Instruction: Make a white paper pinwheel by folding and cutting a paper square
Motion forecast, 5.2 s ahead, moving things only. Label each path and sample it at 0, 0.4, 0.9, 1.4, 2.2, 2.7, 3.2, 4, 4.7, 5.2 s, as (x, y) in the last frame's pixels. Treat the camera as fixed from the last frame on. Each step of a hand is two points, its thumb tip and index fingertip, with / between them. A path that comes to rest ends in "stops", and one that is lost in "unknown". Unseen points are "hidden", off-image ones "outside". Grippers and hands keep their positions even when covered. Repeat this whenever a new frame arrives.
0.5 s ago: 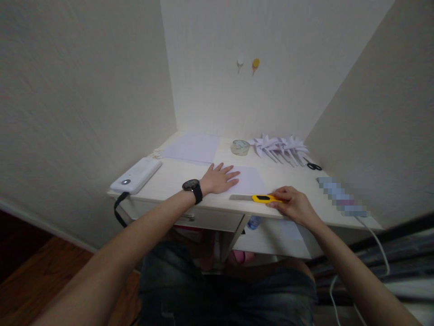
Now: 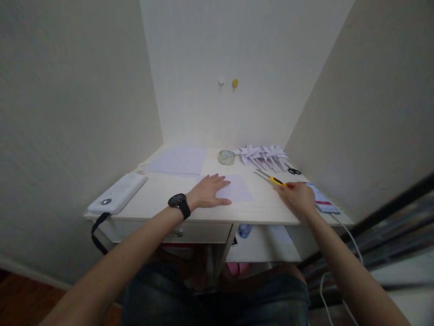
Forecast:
yellow utility knife: (278, 183) (286, 184) (287, 185) (291, 191) stops
white paper sheet: (232, 188) (232, 188) (232, 188) (232, 188) (230, 188) (229, 185) (220, 157) (184, 163) (178, 159) (178, 159)
white paper sheet: hidden hidden hidden hidden hidden (239, 198) (239, 198) (231, 198) (234, 162) (237, 173)
left hand: (230, 204)/(229, 183) (229, 203)/(229, 184) (230, 206)/(228, 188) (230, 205)/(227, 190) (231, 207)/(225, 188) (230, 204)/(226, 187) (201, 160)/(203, 164) (173, 161)/(167, 161) (224, 152)/(225, 158) (223, 161)/(224, 158)

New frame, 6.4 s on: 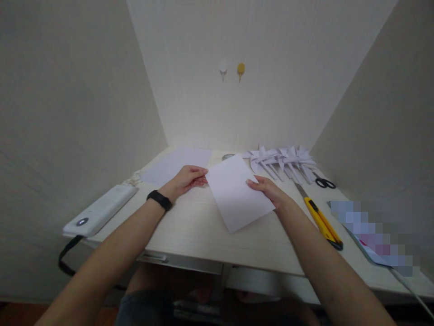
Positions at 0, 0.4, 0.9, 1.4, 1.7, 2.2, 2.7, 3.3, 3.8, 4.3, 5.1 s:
white paper sheet: (239, 192) (238, 199) (236, 200) (234, 198) (235, 198) (222, 191) (211, 198) (225, 202) (227, 203) (228, 202) (201, 172)
left hand: (208, 172)/(208, 175) (211, 179)/(212, 180) (210, 179)/(213, 175) (210, 177)/(211, 173) (210, 178)/(213, 173) (205, 161)/(207, 171) (217, 173)/(211, 173) (226, 186)/(229, 177) (225, 181)/(228, 175) (225, 180)/(228, 174) (213, 168)/(215, 163)
right hand: (246, 182)/(242, 182) (248, 190)/(245, 188) (249, 193)/(244, 182) (248, 194)/(244, 182) (249, 194)/(245, 184) (245, 188)/(239, 175) (233, 188)/(235, 167) (231, 175)/(243, 165) (237, 172)/(249, 161) (239, 169)/(248, 161) (203, 154)/(210, 152)

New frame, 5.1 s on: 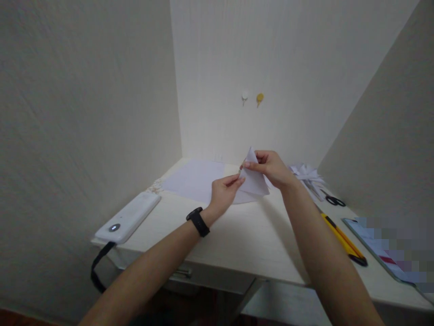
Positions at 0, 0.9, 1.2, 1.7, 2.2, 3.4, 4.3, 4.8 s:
white paper sheet: (250, 180) (259, 173) (267, 166) (259, 164) (260, 164) (260, 165) (262, 171) (262, 169)
left hand: (245, 179)/(245, 175) (252, 164)/(251, 156) (263, 153)/(264, 146) (256, 152)/(261, 147) (256, 152)/(260, 146) (256, 152)/(261, 146) (258, 154)/(260, 148) (258, 155)/(261, 149)
right hand: (243, 166)/(244, 165) (254, 143)/(256, 147) (266, 135)/(269, 141) (265, 133)/(266, 139) (266, 132)/(267, 137) stops

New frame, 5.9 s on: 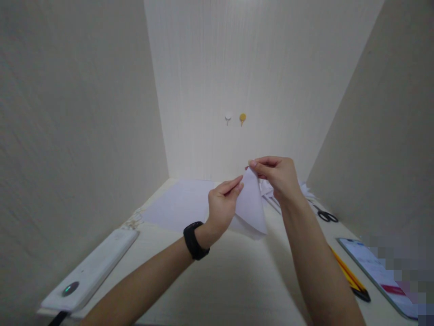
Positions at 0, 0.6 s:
right hand: (247, 163)/(251, 165) (244, 168)/(249, 174)

